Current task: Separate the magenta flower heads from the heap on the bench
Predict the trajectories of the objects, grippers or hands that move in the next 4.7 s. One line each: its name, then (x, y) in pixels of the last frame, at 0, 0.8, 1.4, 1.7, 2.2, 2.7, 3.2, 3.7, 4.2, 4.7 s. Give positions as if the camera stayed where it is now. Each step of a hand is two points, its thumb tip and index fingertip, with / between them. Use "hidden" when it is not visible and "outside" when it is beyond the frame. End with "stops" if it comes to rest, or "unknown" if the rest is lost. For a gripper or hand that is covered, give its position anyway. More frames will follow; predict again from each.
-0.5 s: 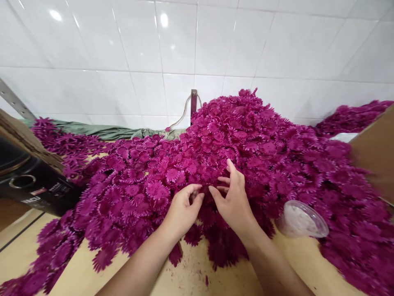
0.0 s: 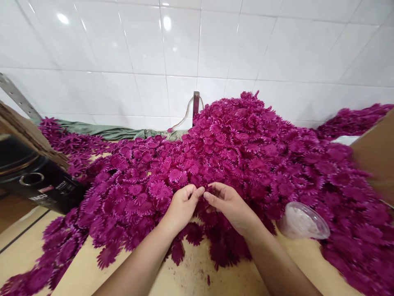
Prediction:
magenta fabric flower head stack: (204, 194) (204, 192) (198, 189) (192, 187) (198, 189) (188, 189) (193, 184) (194, 184) (193, 189) (195, 191)
left hand: (202, 187)/(192, 200) (203, 196)/(208, 189) (200, 188)/(199, 189) (192, 184)/(192, 192) (209, 193)/(209, 185) (184, 176)/(185, 182) (191, 177)/(191, 182) (199, 188)/(195, 186) (195, 182)/(189, 197) (193, 184)/(185, 203)
right hand: (204, 195)/(204, 195) (219, 182)/(218, 179) (198, 185)/(199, 189) (193, 196)/(198, 186) (200, 183)/(207, 185) (193, 200)/(192, 192) (218, 176)/(213, 169) (196, 186)/(195, 186) (192, 192)/(195, 193) (202, 186)/(207, 191)

